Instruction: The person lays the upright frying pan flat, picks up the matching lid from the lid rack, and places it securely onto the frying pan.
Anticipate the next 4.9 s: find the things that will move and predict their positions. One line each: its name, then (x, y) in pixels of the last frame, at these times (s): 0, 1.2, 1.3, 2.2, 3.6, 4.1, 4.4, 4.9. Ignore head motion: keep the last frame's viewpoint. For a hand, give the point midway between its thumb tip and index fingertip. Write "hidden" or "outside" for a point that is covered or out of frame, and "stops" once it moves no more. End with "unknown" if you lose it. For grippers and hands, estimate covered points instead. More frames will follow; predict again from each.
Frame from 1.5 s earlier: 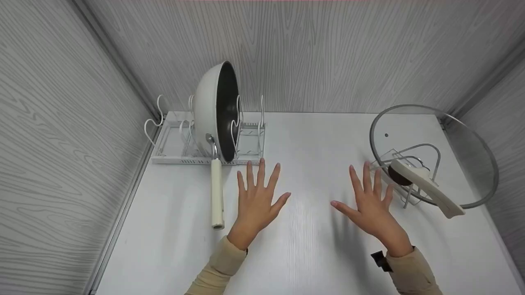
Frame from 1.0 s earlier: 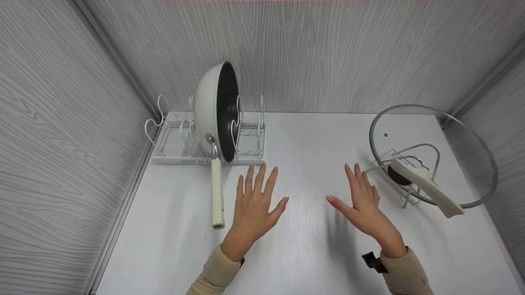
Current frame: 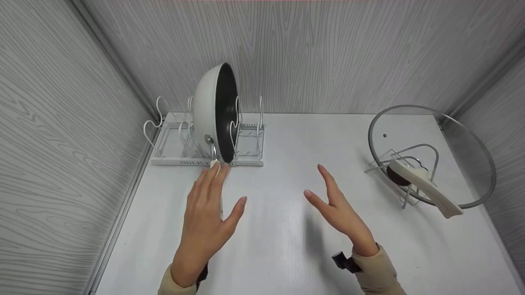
left hand: (233, 179) (189, 161) (190, 161) (209, 164) (216, 161) (216, 162) (219, 165) (220, 166)
right hand: (309, 174) (259, 171) (254, 172) (217, 188) (202, 197) (200, 196) (199, 198) (201, 200)

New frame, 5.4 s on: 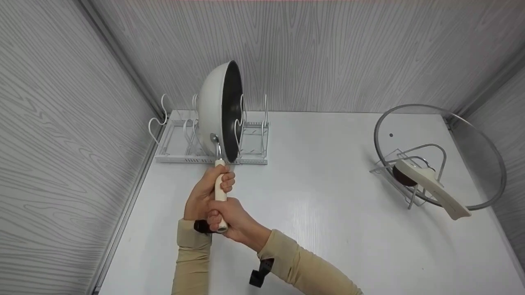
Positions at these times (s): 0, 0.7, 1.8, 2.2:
cream frying pan with dark interior: (221, 114) (219, 110) (213, 90) (210, 83)
right hand: (204, 201) (202, 206) (205, 222) (207, 228)

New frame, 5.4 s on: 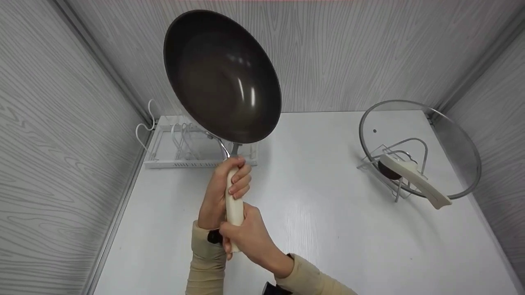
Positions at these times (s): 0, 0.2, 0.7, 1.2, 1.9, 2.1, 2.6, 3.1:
cream frying pan with dark interior: (223, 82) (224, 85) (226, 94) (228, 102) (227, 108) (229, 109) (233, 110) (235, 111)
right hand: (217, 219) (218, 218) (220, 220) (219, 219) (219, 221) (221, 221) (246, 209) (289, 121)

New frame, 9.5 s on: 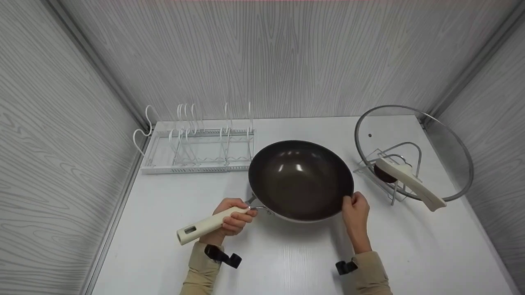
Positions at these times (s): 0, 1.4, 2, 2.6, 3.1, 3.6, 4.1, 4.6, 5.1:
left hand: (246, 205) (230, 201) (229, 200) (232, 202) (236, 206) (246, 212) (242, 204) (243, 199) (275, 180)
right hand: (347, 197) (333, 207) (332, 210) (335, 214) (339, 211) (347, 202) (355, 199) (364, 199) (395, 189)

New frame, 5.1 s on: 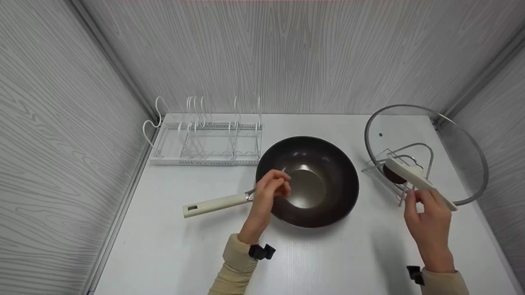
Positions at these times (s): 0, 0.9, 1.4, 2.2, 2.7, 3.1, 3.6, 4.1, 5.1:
glass lid with cream handle: (426, 156) (426, 156) (426, 155) (427, 156) (427, 156) (427, 156) (445, 150) (455, 141) (465, 141)
left hand: (283, 176) (349, 161) (371, 163) (382, 172) (381, 172) (381, 171) (380, 169) (383, 158) (346, 165)
right hand: (405, 190) (422, 178) (420, 177) (416, 183) (417, 184) (420, 185) (430, 182) (438, 170) (448, 174)

